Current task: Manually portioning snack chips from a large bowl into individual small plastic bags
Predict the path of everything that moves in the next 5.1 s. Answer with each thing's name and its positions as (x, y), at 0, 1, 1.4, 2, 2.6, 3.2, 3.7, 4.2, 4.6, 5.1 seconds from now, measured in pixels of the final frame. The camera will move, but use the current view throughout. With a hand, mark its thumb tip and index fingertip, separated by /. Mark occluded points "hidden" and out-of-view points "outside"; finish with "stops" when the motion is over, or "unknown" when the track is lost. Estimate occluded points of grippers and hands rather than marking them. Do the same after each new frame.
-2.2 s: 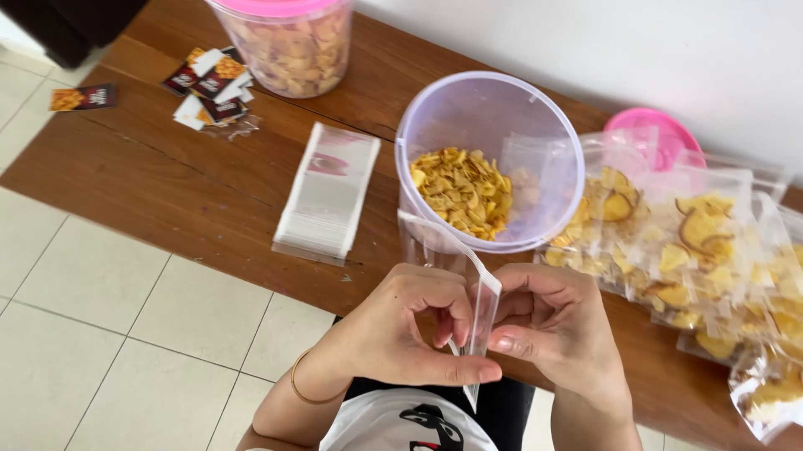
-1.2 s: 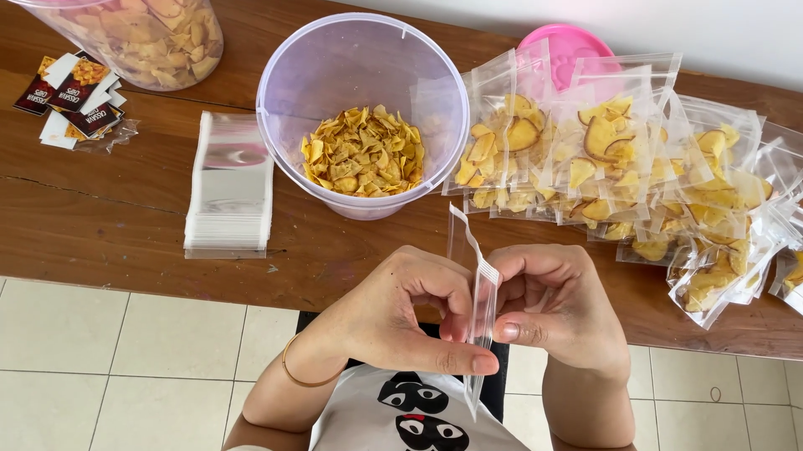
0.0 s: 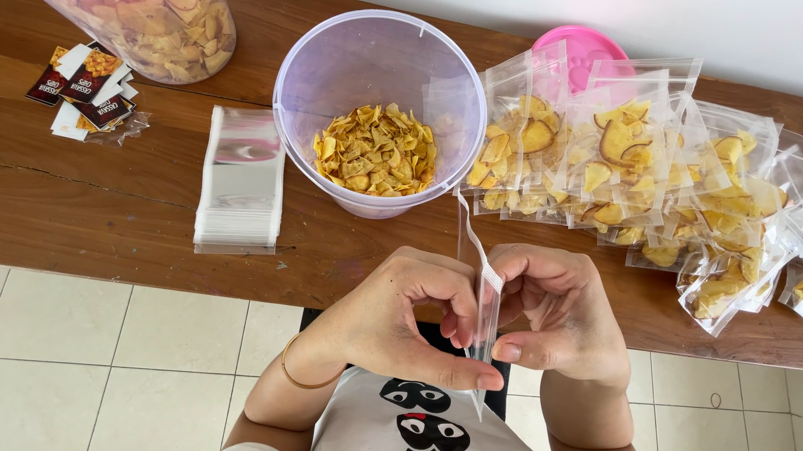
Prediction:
clear plastic zip bag: (479, 298) (494, 268) (629, 302) (439, 112) (500, 139) (513, 134) (566, 146) (576, 146) (395, 141) (343, 187)
left hand: (498, 385)/(456, 342) (490, 289)/(472, 311) outside/(653, 450) (483, 204)/(452, 119) (485, 182)/(493, 105) (455, 184)/(471, 136) (524, 186)/(521, 129) (507, 188)/(544, 147) (368, 146)/(379, 62) (358, 164)/(318, 96)
right hand: (497, 351)/(488, 309) (511, 316)/(512, 273) (610, 413)/(634, 366) (489, 210)/(482, 183) (483, 176)/(496, 142) (550, 178)/(543, 156) (537, 186)/(544, 142) (575, 194)/(591, 152) (440, 200)/(419, 198) (403, 226)/(391, 226)

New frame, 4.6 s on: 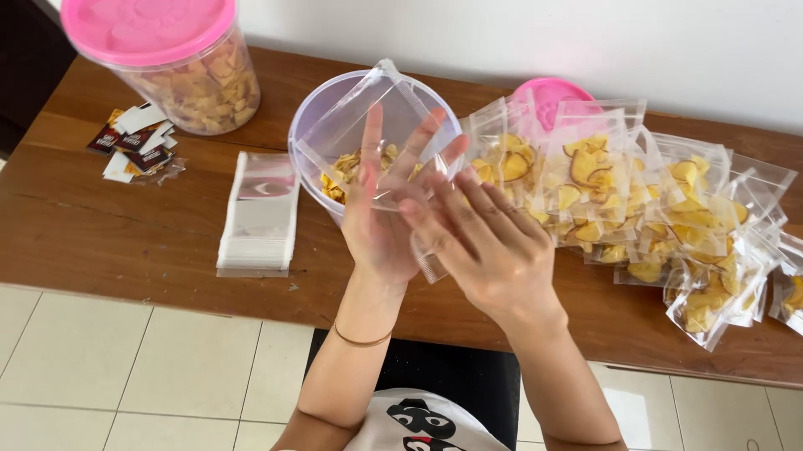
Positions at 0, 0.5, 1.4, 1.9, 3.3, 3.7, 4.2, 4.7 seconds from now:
clear plastic zip bag: (386, 160) (347, 198) (312, 200) (302, 205) (196, 210) (197, 189) (213, 179) (200, 173)
left hand: (366, 164)/(375, 105) (358, 178)/(328, 132) (327, 191)/(322, 145) (287, 225)/(278, 142) (131, 200)/(171, 165) (141, 179)/(178, 149) (163, 167)/(198, 139) (146, 177)/(163, 134)
right hand: (424, 204)/(404, 199) (394, 225)/(384, 226) (362, 228)/(386, 222) (356, 267)/(357, 205) (395, 139)/(406, 144) (404, 161)/(400, 166) (399, 168)/(409, 171) (386, 156)/(385, 156)

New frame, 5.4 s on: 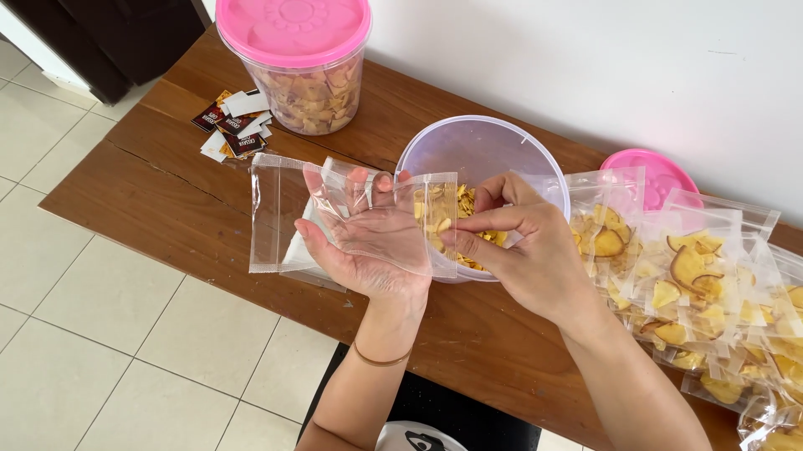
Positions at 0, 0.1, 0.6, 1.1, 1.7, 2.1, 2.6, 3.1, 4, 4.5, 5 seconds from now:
clear plastic zip bag: (354, 219) (357, 219) (331, 218) (324, 209) (331, 209) (330, 206) (354, 188) (392, 191) (400, 200) (317, 196) (323, 192)
small yellow chip piece: (435, 229) (421, 237) (358, 245) (325, 224) (336, 221) (337, 221) (359, 204) (396, 213) hidden hidden hidden
large round yellow chip: hidden hidden hidden hidden hidden hidden (474, 198) (446, 210) (392, 192) (309, 195) (317, 189)
left hand: (297, 223)/(308, 170) (300, 222)/(316, 170) (274, 198)/(306, 181) (259, 184)/(313, 177) (273, 186)/(318, 176) (277, 186)/(314, 179) (300, 163)/(338, 159) (340, 180)/(370, 150) (347, 184)/(387, 147) (252, 185)/(295, 153) (262, 180)/(305, 148)
right hand: (444, 238)/(441, 226) (450, 239)/(422, 219) (474, 224)/(473, 219) (465, 250)/(470, 252) (442, 258)/(462, 255) (456, 250)/(462, 255) (507, 213)/(510, 217) (478, 228)/(476, 225) (463, 230)/(428, 195) (503, 217)/(495, 227) (471, 269)/(485, 247)

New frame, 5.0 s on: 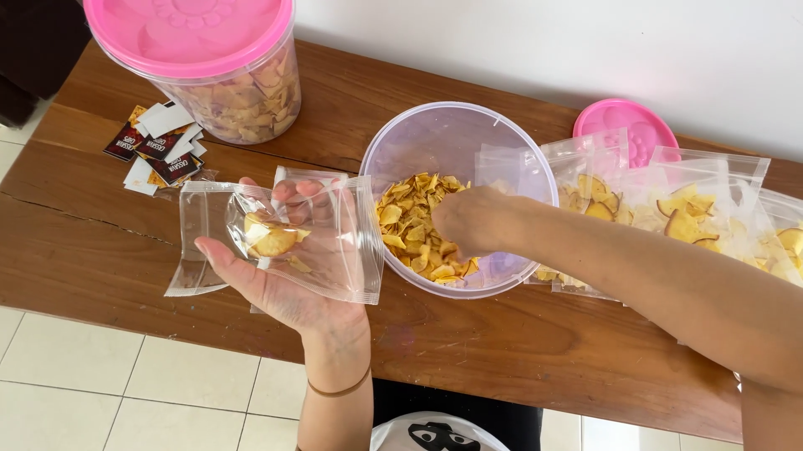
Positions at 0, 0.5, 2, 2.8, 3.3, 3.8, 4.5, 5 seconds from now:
clear plastic zip bag: (279, 238) (290, 235) (326, 237) (232, 251) (272, 233) (281, 232) (306, 242) (310, 239)
large round yellow chip: (271, 237) (280, 238) (316, 239) (216, 255) (259, 232) (266, 231) (287, 243) (293, 240)
brown-edged yellow chip: hidden hidden (376, 256) (261, 257) (302, 242) (311, 240) (341, 245) (342, 248)
angular yellow chip: hidden hidden hidden hidden hidden (445, 245) (400, 216) (379, 245)
left hand: (198, 245)/(244, 190) (214, 245)/(253, 198) (251, 243)/(286, 191) (156, 264)/(199, 207) (209, 241)/(250, 183) (220, 235)/(255, 184) (253, 259)/(272, 187) (246, 248)/(280, 185)
right hand: (460, 266)/(472, 243) (446, 216)/(455, 227) (438, 247)/(394, 255) (450, 200)/(445, 202) (449, 281)/(443, 255) (447, 240)/(463, 243) (418, 214)/(417, 217) (410, 245)/(397, 223)

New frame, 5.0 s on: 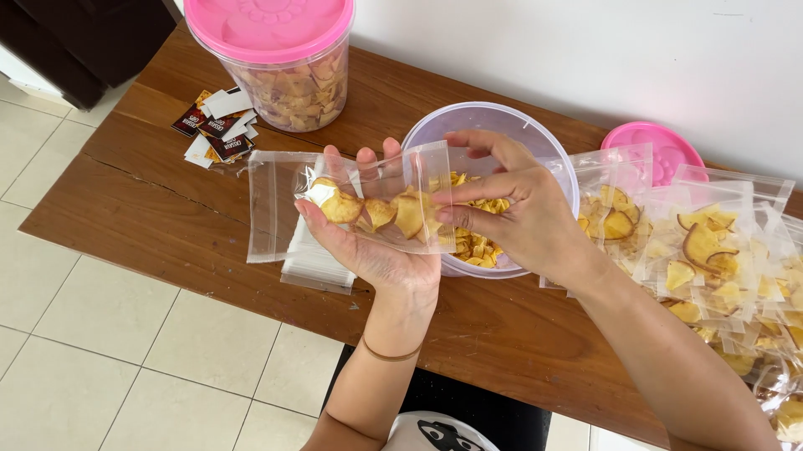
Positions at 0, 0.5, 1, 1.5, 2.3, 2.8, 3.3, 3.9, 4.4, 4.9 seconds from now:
clear plastic zip bag: (351, 203) (370, 200) (377, 202) (417, 148) (531, 205) (423, 287) (373, 246) (398, 218) (431, 215) (473, 309)
large round yellow chip: (336, 202) (353, 196) (340, 191) (383, 151) (522, 251) (441, 335) (382, 289) hidden hidden (462, 360)
brown-edged yellow chip: (378, 214) (396, 212) (387, 202) (440, 148) hidden hidden hidden hidden hidden hidden
angular yellow chip: (412, 213) (421, 221) (440, 188) (460, 154) hidden hidden hidden hidden hidden hidden
small thin yellow chip: hidden hidden hidden hidden hidden hidden hidden (469, 172) (446, 205) hidden
left hand: (297, 201)/(331, 153) (317, 201)/(354, 147) (320, 201)/(358, 149) (290, 282)/(315, 138) (513, 259)/(494, 175) (358, 237)/(465, 202) (403, 245)/(384, 179) (432, 224)/(394, 162) (453, 222)/(419, 159) (485, 343)/(480, 235)
right hand: (439, 216)/(430, 194) (443, 196)/(442, 185) (465, 223)/(401, 211) (527, 154)/(513, 153) (606, 132)/(595, 128) (491, 161)/(495, 148) (475, 221)/(471, 203) (475, 173)/(471, 175) (455, 206)/(445, 222) (524, 269)/(488, 206)

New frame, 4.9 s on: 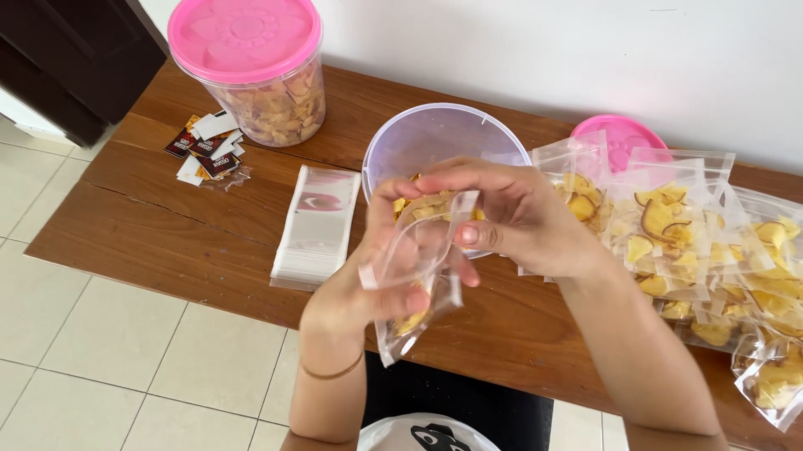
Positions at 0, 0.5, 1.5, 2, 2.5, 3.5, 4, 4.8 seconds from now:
clear plastic zip bag: (417, 273) (517, 265) (521, 259) (579, 277) (540, 283) (536, 280) (544, 282) (565, 277)
large round yellow chip: (409, 318) (488, 308) (500, 297) (540, 317) (546, 343) (515, 333) (520, 327) (547, 328)
left hand: (425, 299)/(420, 210) (501, 226)/(499, 214) (514, 216)/(519, 221) (544, 251)/(508, 182) (522, 240)/(554, 224) (526, 232)/(542, 242) (519, 235)/(542, 261) (555, 232)/(562, 241)
right hand: (458, 235)/(426, 185) (540, 232)/(549, 215) (568, 222)/(536, 224) (636, 255)/(600, 235) (572, 287)/(580, 282) (581, 241)/(556, 244) (576, 247)/(555, 247) (581, 292)/(556, 293)

